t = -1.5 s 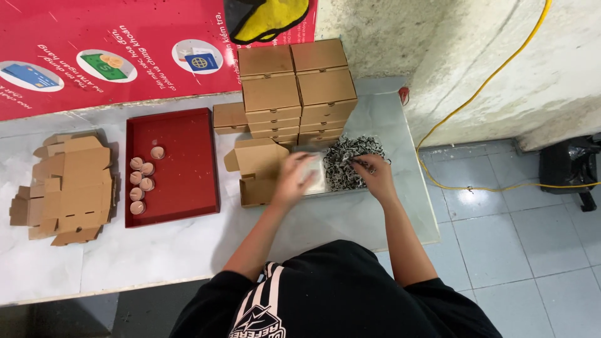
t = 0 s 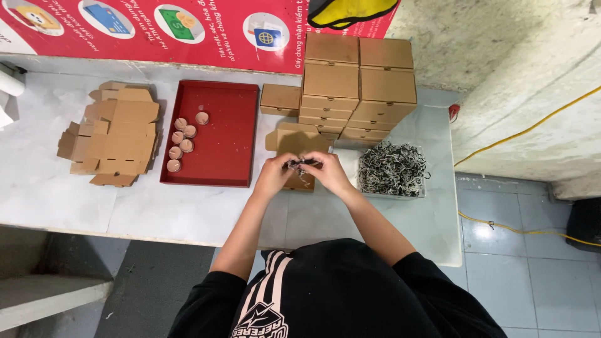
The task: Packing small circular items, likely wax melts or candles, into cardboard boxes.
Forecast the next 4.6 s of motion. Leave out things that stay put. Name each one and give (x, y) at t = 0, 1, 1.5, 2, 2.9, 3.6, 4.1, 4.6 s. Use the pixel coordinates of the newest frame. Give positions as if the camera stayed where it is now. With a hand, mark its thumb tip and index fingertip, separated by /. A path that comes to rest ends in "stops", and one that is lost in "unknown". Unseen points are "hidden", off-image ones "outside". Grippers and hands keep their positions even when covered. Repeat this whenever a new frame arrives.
small brown cardboard box: (299, 161) (294, 166) (299, 168) (296, 165) (274, 158) stops
clump of black-and-white shredded paper: (301, 165) (289, 175) (297, 178) (292, 171) (270, 170) stops
small clear plastic bag: hidden hidden hidden hidden (357, 164) (299, 174) (292, 183) (309, 176)
left hand: (295, 168)/(297, 160) (278, 181)/(272, 169) (282, 180)/(285, 167) (311, 190)/(302, 177) (295, 188)/(298, 184) (289, 185)/(291, 182) (274, 185)/(267, 164) (291, 191)/(293, 187)
right hand: (302, 168)/(302, 159) (310, 184)/(300, 181) (319, 175)/(305, 171) (347, 173)/(361, 165) (354, 170)/(354, 166) (304, 185)/(303, 150) (300, 198)/(302, 200) (314, 194)/(310, 175)

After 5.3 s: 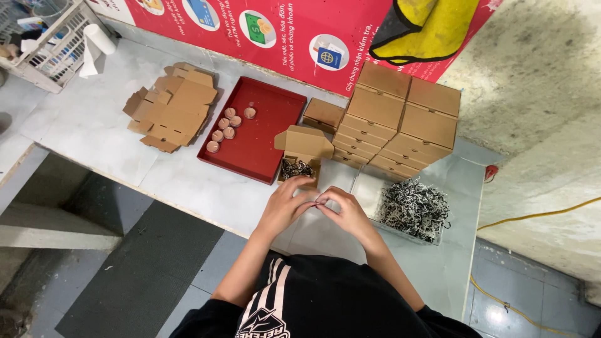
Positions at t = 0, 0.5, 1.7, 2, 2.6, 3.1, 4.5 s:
small clear plastic bag: (313, 197) (277, 180) (236, 155) (275, 164) (311, 163) (320, 170) (299, 174)
round pink tealight candle: (228, 132) (228, 132) (249, 132) (272, 150) (318, 167) (322, 176) (300, 175)
left hand: (314, 205)/(315, 194) (271, 183)/(268, 180) (232, 164)/(236, 157) (272, 173)/(277, 166) (286, 156)/(290, 154) (294, 171)/(293, 167) (285, 179)/(282, 168)
right hand: (319, 208)/(320, 202) (284, 187)/(282, 167) (249, 143)/(248, 123) (280, 156)/(274, 139) (335, 175)/(335, 162) (340, 181)/(340, 176) (313, 182)/(314, 166)

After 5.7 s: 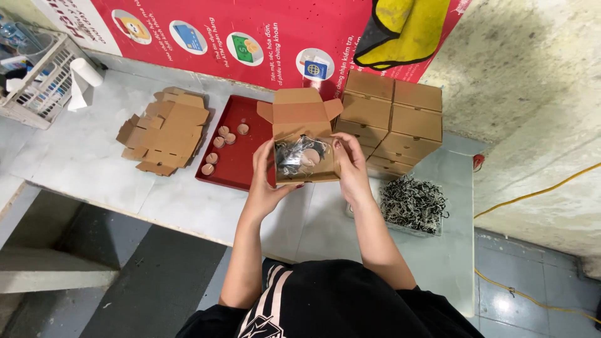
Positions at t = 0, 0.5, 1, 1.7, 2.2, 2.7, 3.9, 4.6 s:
small brown cardboard box: (304, 148) (309, 151) (307, 150) (314, 153) (305, 157) (293, 146) (317, 113) (317, 113)
left hand: (302, 186)/(273, 138) (310, 190)/(282, 143) (305, 175)/(262, 136) (308, 173)/(283, 137) (289, 167)/(277, 146) (278, 150)/(272, 142) (238, 135)/(237, 127) (185, 153)/(182, 157)
right hand: (336, 146)/(334, 135) (337, 150)/(334, 139) (348, 147)/(344, 135) (348, 159)/(343, 135) (322, 176)/(326, 154) (305, 157)/(298, 159) (261, 143)/(258, 136) (200, 160)/(198, 151)

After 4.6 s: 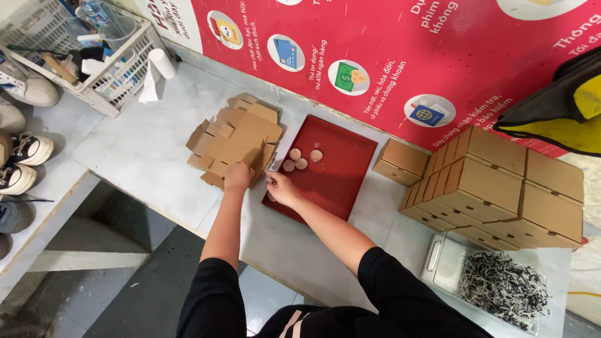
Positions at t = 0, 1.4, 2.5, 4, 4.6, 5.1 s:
small brown cardboard box: (239, 143) (452, 247) (463, 235) (444, 234) (403, 222) (436, 240)
left hand: (249, 168)/(245, 171) (416, 255)/(418, 201) (415, 244)/(419, 207) (415, 222)/(413, 208) (386, 211)/(381, 209) (429, 235)/(434, 221)
right hand: (267, 183)/(265, 170) (462, 292)/(481, 233) (542, 264)/(478, 207) (474, 227)/(464, 219) (508, 272)/(512, 265) (520, 272)/(528, 268)

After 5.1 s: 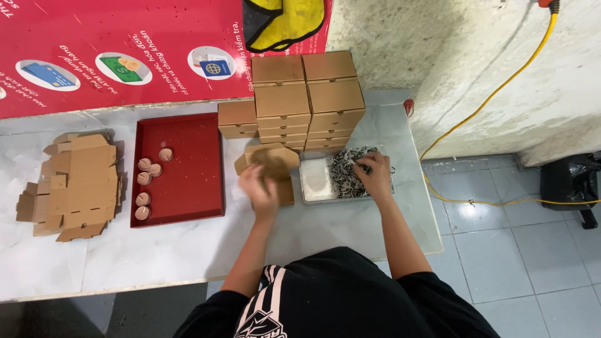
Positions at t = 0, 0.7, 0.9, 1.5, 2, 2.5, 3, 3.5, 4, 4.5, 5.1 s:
clump of black-and-white shredded paper: (362, 167) (333, 164) (303, 155) (268, 176) (272, 184) (275, 188) (276, 188) (271, 188) (275, 187) (272, 199) (272, 199)
small clear plastic bag: hidden hidden hidden hidden hidden hidden hidden hidden (319, 178) (317, 155) (268, 187)
left hand: (268, 178)/(261, 166) (328, 161)/(334, 156) (293, 153)/(303, 145) (259, 172)/(269, 161) (266, 189)/(267, 174) (259, 194)/(260, 187) (279, 203)/(271, 191) (294, 205)/(276, 195) (291, 194)/(255, 178) (270, 184)/(265, 174) (261, 186)/(265, 182)
right hand: (355, 166)/(359, 160) (334, 174)/(340, 167) (346, 171)/(346, 165) (297, 188)/(300, 154) (278, 189)/(276, 174) (288, 187)/(284, 183) (294, 176)/(286, 176) (326, 173)/(337, 162) (328, 174)/(333, 171) (327, 167)/(326, 162) (276, 188)/(272, 160)

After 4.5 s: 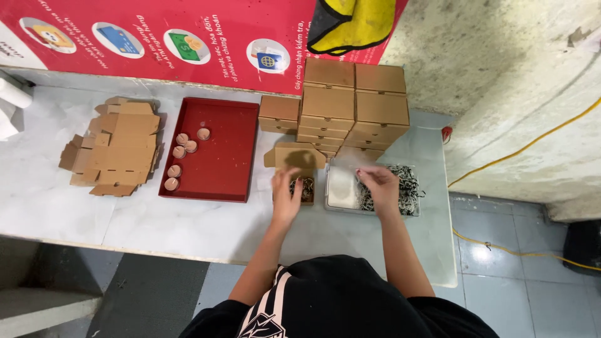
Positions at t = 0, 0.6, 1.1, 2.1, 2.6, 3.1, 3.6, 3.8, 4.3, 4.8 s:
small clear plastic bag: (353, 161) (302, 182) (296, 188) (272, 183) (259, 190) (247, 187) (209, 178) (205, 181) (204, 173) (277, 170)
round pink tealight candle: (203, 133) (203, 133) (203, 133) (203, 133) (203, 133) (203, 133) (203, 133) (203, 136) (198, 129) (271, 144)
left hand: (301, 180)/(297, 169) (293, 179)/(297, 177) (290, 184)/(285, 165) (274, 189)/(268, 168) (253, 193)/(250, 188) (226, 181)/(226, 181) (196, 189)/(196, 187) (191, 193)/(192, 193) (190, 188)/(190, 186) (264, 179)/(265, 175)
right hand: (360, 175)/(360, 170) (312, 185)/(315, 156) (309, 189)/(308, 186) (283, 194)/(283, 188) (267, 196)/(262, 179) (270, 203)/(270, 202) (222, 151)/(223, 137) (212, 151)/(211, 127) (206, 142)/(204, 125) (285, 158)/(276, 128)

